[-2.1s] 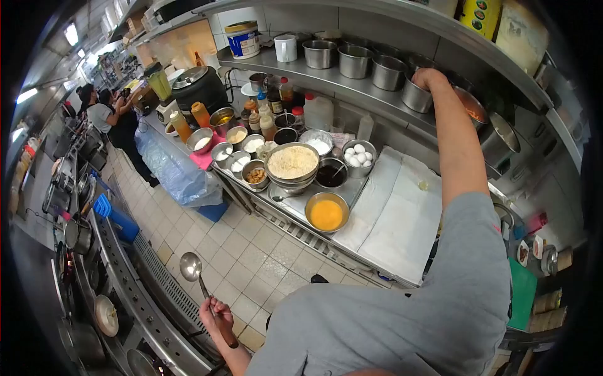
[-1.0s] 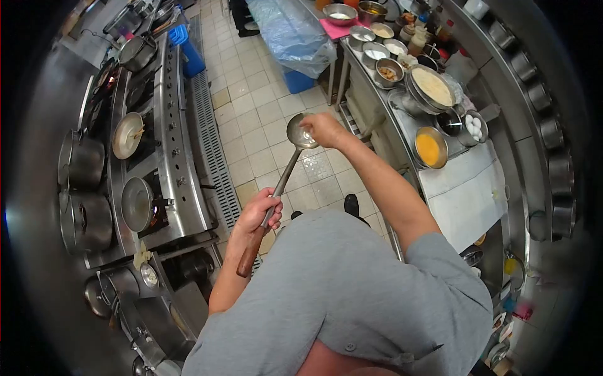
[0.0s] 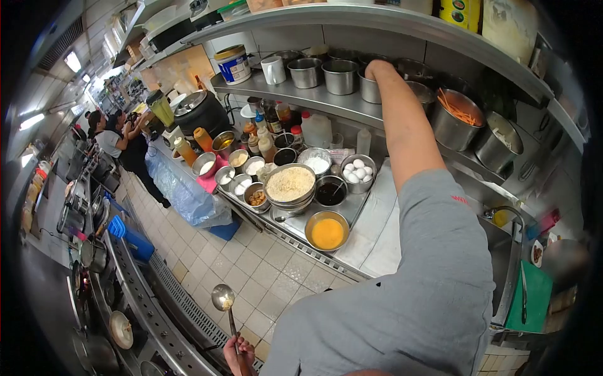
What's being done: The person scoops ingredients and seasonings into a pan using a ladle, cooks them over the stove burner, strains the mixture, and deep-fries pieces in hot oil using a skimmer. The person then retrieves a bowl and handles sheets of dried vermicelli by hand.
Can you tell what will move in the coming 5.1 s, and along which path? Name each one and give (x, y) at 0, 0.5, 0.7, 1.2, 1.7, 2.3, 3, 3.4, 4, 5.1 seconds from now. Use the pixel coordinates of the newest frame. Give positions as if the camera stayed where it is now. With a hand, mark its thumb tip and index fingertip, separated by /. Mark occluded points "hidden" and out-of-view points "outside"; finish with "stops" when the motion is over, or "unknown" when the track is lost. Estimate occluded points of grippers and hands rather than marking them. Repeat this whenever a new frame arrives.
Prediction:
steel ladle with wooden handle: (232, 324) (227, 332) (227, 337) (219, 341) (185, 359) outside (145, 369) (148, 372) outside (146, 358)
left hand: (228, 341)/(238, 336) (234, 341)/(239, 345) (234, 344)/(237, 345) (227, 351)/(228, 352) (194, 372)/(195, 368) outside outside outside outside outside
right hand: (369, 88)/(372, 86) (375, 92)/(375, 87) (379, 87)/(381, 87) (380, 60)/(377, 59) (149, 238)/(144, 228) (142, 374)/(137, 374) (154, 366)/(154, 366) (157, 368)/(156, 368) (149, 374)/(151, 374) (143, 349)/(145, 349)

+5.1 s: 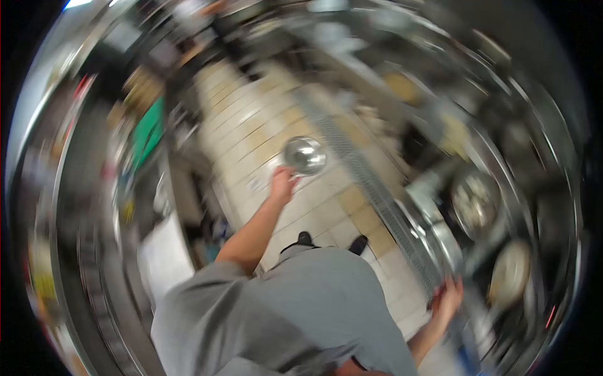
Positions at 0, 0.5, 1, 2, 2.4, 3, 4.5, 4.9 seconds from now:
steel ladle with wooden handle: (456, 258) (444, 213) (455, 228) (475, 258) (468, 260) (465, 266) (471, 246) (463, 244)
small shallow steel bowl: (305, 155) (178, 222) (155, 218) hidden hidden hidden hidden hidden
left hand: (293, 169)/(289, 168) (185, 230)/(184, 228) (164, 219)/(164, 221) (260, 228)/(261, 232) (286, 221)/(285, 219) (284, 220)/(284, 219) (433, 228)/(436, 213) (421, 228)/(430, 217)
right hand: (451, 276)/(451, 274) (446, 218)/(443, 218) (434, 228)/(427, 231) (458, 281)/(461, 276) (450, 285)/(460, 276) (446, 290)/(449, 285) (442, 278)/(458, 269) (432, 264)/(448, 261)

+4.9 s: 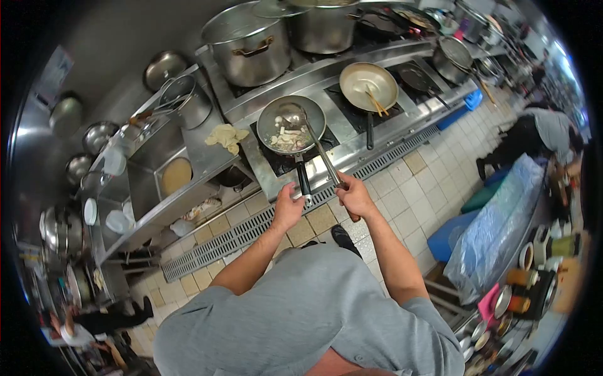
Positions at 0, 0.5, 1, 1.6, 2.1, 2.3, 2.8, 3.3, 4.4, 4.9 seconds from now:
steel ladle with wooden handle: (323, 156) (403, 248) (430, 318) (436, 341) (433, 342) (426, 347) (409, 368) outside outside outside
left hand: (302, 198)/(294, 186) (401, 254)/(411, 248) (446, 305)/(438, 307) (454, 332)/(446, 332) (451, 332)/(442, 333) (443, 338)/(435, 339) (415, 369)/(414, 367) outside outside outside
right hand: (337, 191)/(338, 172) (406, 298)/(408, 297) outside outside outside outside outside outside outside outside

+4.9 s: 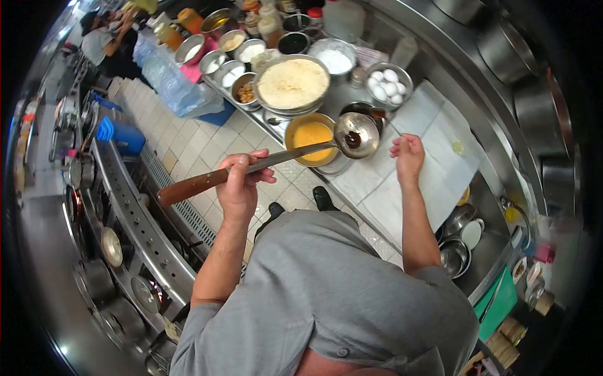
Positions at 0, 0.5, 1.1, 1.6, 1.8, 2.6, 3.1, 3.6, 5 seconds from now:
steel ladle with wooden handle: (278, 158) (135, 180) (96, 134) (115, 73) (125, 59) (131, 37) (137, 32) (135, 34) (144, 23)
small metal seasoning spoon: (221, 66) (221, 66) (209, 59) (226, 64) (229, 58) (244, 50) (224, 42) (240, 42) (259, 58)
left hand: (239, 158)/(252, 158) (107, 198)/(114, 196) (75, 154)/(80, 150) (91, 84)/(97, 81) (106, 63)/(112, 63) (114, 38)/(119, 38) (120, 31)/(126, 32) (119, 34)/(124, 35) (135, 20)/(140, 21)
right hand: (401, 138)/(400, 136) (228, 113)/(231, 98) (195, 62)/(198, 60) (226, 49)/(225, 55) (230, 44)/(228, 49) (244, 36)/(243, 42) (216, 32)/(219, 33) (233, 32)/(236, 35) (253, 48)/(255, 53)

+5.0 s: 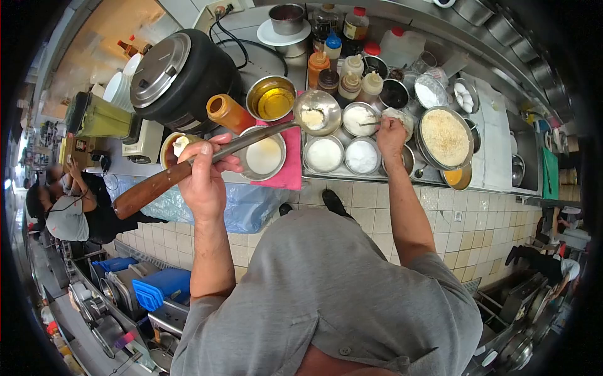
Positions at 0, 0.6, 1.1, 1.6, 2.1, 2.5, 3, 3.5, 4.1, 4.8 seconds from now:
steel ladle with wooden handle: (236, 145) (247, 140) (180, 303) outside outside outside outside outside outside outside
dark sauce squeeze bottle: (328, 82) (328, 82) hidden hidden hidden outside outside outside outside (332, 375)
left hand: (201, 148)/(213, 145) (227, 134)/(236, 134) (172, 310)/(177, 306) unknown
right hand: (384, 117)/(382, 120) (378, 121)/(378, 118) (309, 103)/(319, 95) unknown

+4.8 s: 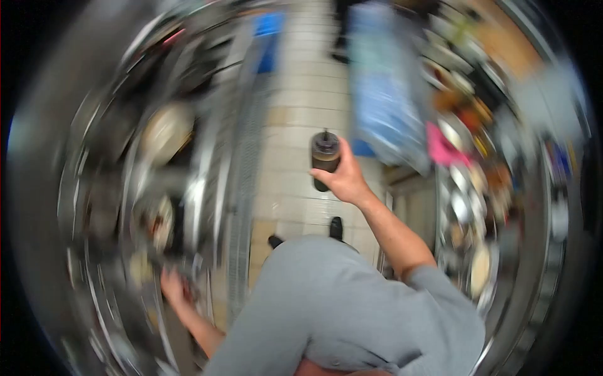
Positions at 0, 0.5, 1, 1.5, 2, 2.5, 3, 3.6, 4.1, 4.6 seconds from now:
steel ladle with wooden handle: (149, 254) (151, 240) (160, 252) (168, 263) (158, 270) (148, 275) (141, 275) (141, 279) (146, 277) (150, 268)
dark sauce squeeze bottle: (325, 160) (506, 174) hidden hidden hidden hidden hidden hidden hidden hidden
translucent squeeze bottle of brown sauce: hidden (503, 198) hidden hidden hidden (342, 133) (157, 214) (150, 198) (154, 202) (159, 203)
left hand: (174, 268)/(167, 264) (161, 241)/(166, 248) (166, 251)/(172, 257) (184, 275)/(183, 274) unknown
right hand: (314, 172)/(332, 139) (502, 169)/(514, 174) (493, 190)/(494, 193) (485, 197)/(490, 201) unknown

